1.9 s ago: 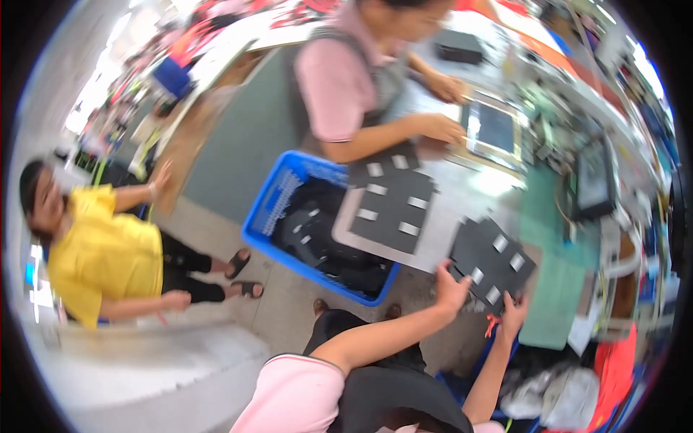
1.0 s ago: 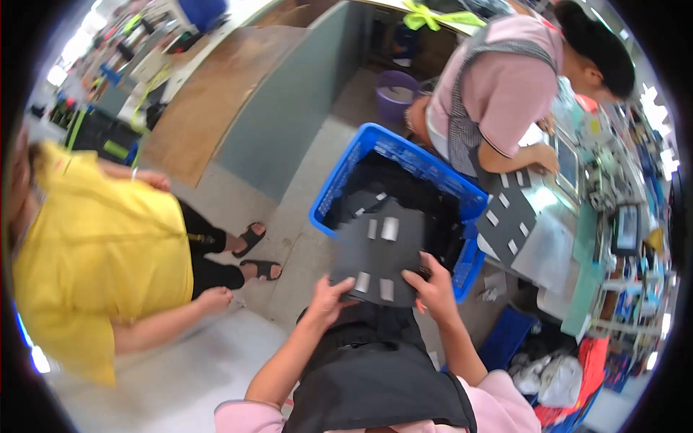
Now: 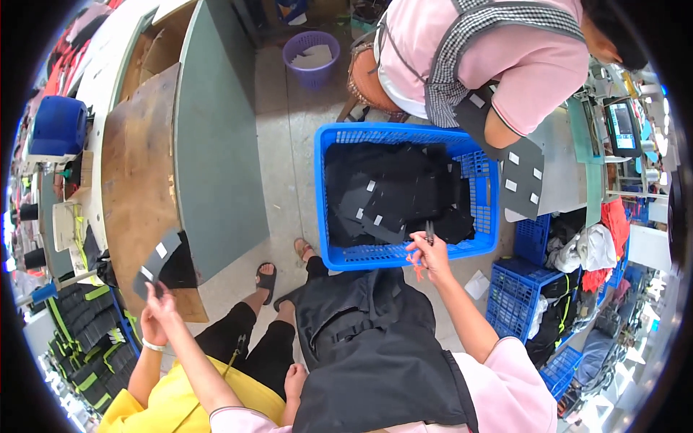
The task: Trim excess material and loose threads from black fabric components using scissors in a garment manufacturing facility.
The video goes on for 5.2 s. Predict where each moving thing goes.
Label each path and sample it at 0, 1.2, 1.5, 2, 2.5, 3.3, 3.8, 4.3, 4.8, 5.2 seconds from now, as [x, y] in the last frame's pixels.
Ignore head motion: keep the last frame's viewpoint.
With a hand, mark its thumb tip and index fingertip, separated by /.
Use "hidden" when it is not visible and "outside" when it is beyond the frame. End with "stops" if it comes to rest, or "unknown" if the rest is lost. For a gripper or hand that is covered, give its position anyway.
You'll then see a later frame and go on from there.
stack of black fabric panels: [162, 263] [146, 222] stops
thread snips with orange ribbon: [429, 234] [368, 201] [334, 220] [283, 282] [282, 280] [285, 284] [296, 293] [294, 310] [311, 255] [285, 247]
black fabric panel with silver tabs: [379, 208] [355, 217] [318, 275] [265, 304] [265, 306] [276, 309] [272, 265] [250, 290] [273, 315] [282, 294]
left hand: [145, 282]/[145, 279] [345, 221]/[324, 190] [306, 245]/[309, 242] [243, 283]/[239, 265] [244, 290]/[234, 266] [257, 298]/[243, 270] [266, 306]/[252, 305] [260, 317]/[250, 321] [245, 309]/[233, 293] [237, 294]/[228, 274]
right hand: [416, 235]/[413, 236] [361, 209]/[362, 207] [319, 230]/[319, 226] [289, 289]/[277, 275] [284, 286]/[270, 276] [289, 292]/[277, 283] [292, 293]/[278, 289] [288, 316]/[277, 294] [301, 277]/[301, 257] [270, 271]/[271, 264]

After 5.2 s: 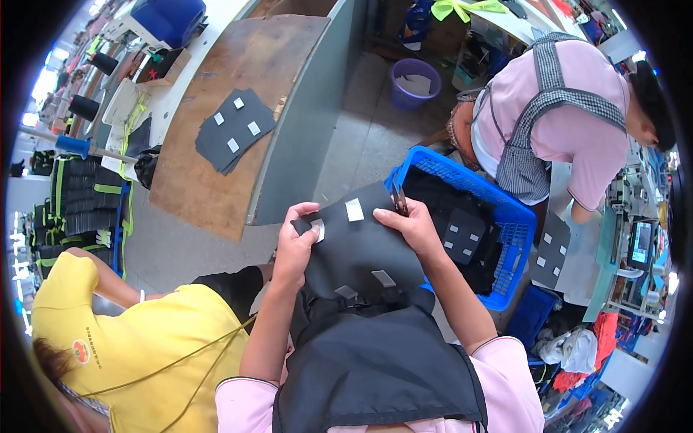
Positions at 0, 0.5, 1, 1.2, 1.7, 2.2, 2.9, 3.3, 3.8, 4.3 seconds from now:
thread snips with orange ribbon: [400, 201] [392, 235] [379, 242] [385, 245] [418, 235] [416, 212] [385, 246] stops
black fabric panel with silver tabs: [357, 247] [357, 266] [361, 274] [360, 274] [361, 258] [366, 223] [349, 269] [351, 267] [354, 262] [355, 259]
left hand: [325, 224]/[321, 204] [341, 228]/[345, 231] [345, 234]/[352, 241] [345, 235]/[352, 242] [336, 212]/[339, 212] [305, 219]/[278, 200] [350, 235]/[357, 234] stops
right hand: [377, 214]/[373, 212] [391, 245]/[396, 224] [384, 250]/[382, 235] [390, 251]/[389, 236] [394, 252]/[398, 231] [393, 223]/[394, 218] [388, 257]/[392, 239] [380, 253]/[387, 234] stops

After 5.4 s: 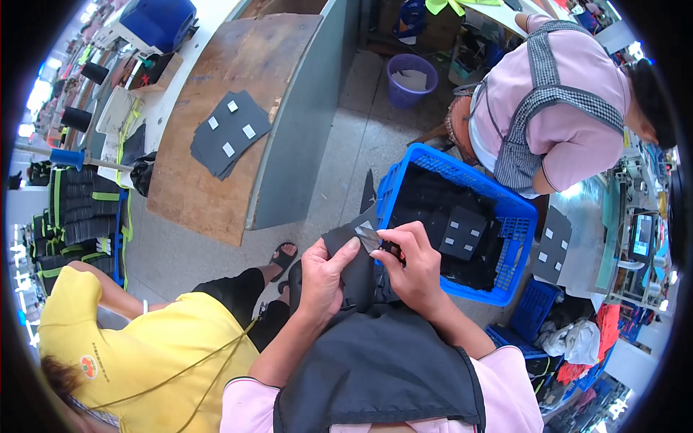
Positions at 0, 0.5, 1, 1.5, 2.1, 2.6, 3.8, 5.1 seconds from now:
thread snips with orange ribbon: [382, 242] [382, 244] [393, 245] [413, 216] [391, 225] [398, 223] [387, 242] [429, 231]
black fabric panel with silver tabs: [355, 260] [355, 259] [355, 259] [349, 258] [354, 262] [379, 275] [346, 278] [220, 140]
left hand: [354, 241]/[354, 232] [353, 239]/[354, 231] [350, 238]/[350, 231] [341, 242]/[343, 235] [311, 231]/[306, 201] [366, 252]/[365, 230] [355, 242]/[363, 241] [370, 263]/[371, 241]
right hand: [378, 250]/[386, 235] [373, 250]/[382, 233] [378, 245]/[386, 232] [388, 229]/[386, 189] [384, 242]/[384, 232] [389, 242]/[383, 239] [400, 249]/[398, 236] [427, 228]/[442, 228]

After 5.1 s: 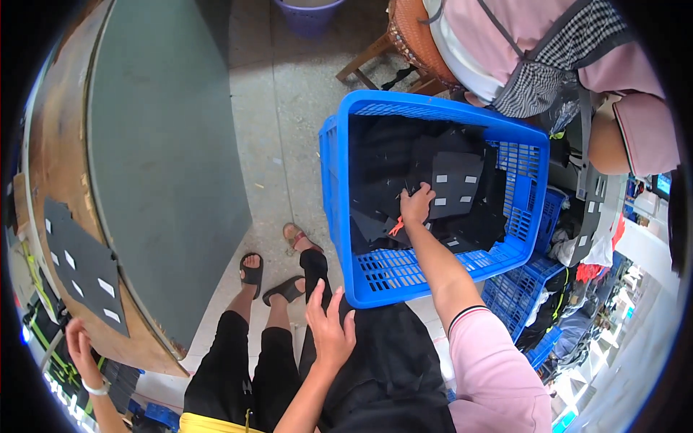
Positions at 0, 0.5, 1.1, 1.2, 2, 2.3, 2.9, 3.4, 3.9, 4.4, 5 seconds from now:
thread snips with orange ribbon: [408, 195] [447, 237] [431, 407] [413, 423] outside outside outside outside outside outside outside
black fabric panel with silver tabs: [398, 200] [425, 231] outside outside outside outside outside outside outside outside outside
left hand: [348, 313]/[337, 290] [413, 303]/[412, 264] [356, 430]/[366, 410] outside/[361, 425] outside outside outside outside outside outside outside
right hand: [404, 192]/[423, 185] [430, 240]/[429, 239] [402, 419]/[411, 406] outside/[400, 423] outside outside outside outside outside outside outside

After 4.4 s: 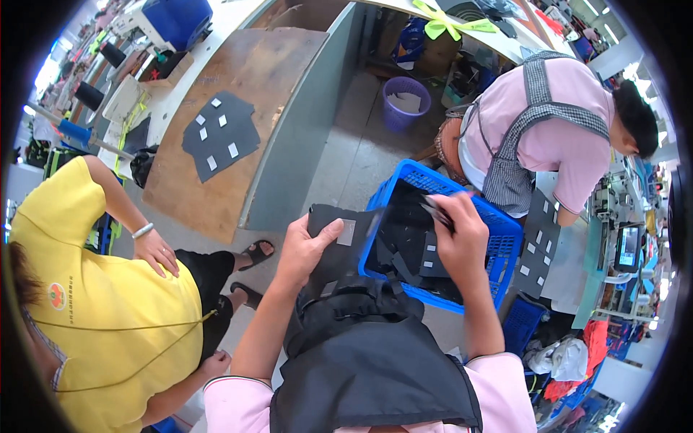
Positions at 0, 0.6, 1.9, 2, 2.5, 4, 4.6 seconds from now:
thread snips with orange ribbon: [439, 213] [381, 250] [403, 243] [401, 243] [425, 237] [392, 275] [392, 267]
black fabric panel with silver tabs: [339, 247] [345, 273] [358, 237] [374, 239] [355, 268] [333, 306] [335, 301]
left hand: [345, 223]/[345, 223] [347, 241]/[351, 244] [359, 240]/[368, 193] [372, 250]/[387, 211] [366, 237]/[369, 242] [363, 261]/[365, 270] [357, 248]/[359, 256]
right hand: [435, 219]/[428, 202] [382, 257]/[384, 239] [394, 262]/[393, 256] [391, 257]/[386, 251] [417, 245]/[433, 223] [398, 282]/[396, 266] [394, 270]/[395, 256]

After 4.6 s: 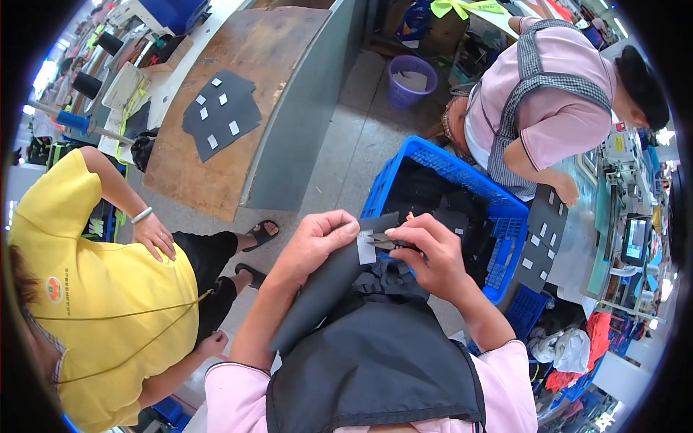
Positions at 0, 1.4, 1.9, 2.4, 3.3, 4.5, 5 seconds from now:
thread snips with orange ribbon: [393, 242] [378, 225] [391, 224] [430, 198] [380, 185] [376, 217] [373, 223]
black fabric panel with silver tabs: [334, 279] [362, 251] [360, 250] [371, 243] [327, 253] [337, 236] [334, 259]
left hand: [356, 222]/[358, 231] [344, 217]/[350, 217] [346, 221]/[353, 220] [337, 218]/[343, 217] [292, 220]/[301, 219] [337, 214]/[339, 215] [338, 228]/[342, 232]
right hand: [395, 246]/[396, 231] [381, 234]/[385, 218] [384, 232]/[389, 219] [420, 204]/[414, 206] [367, 198]/[367, 199] [379, 225]/[376, 206] [381, 234]/[376, 216]

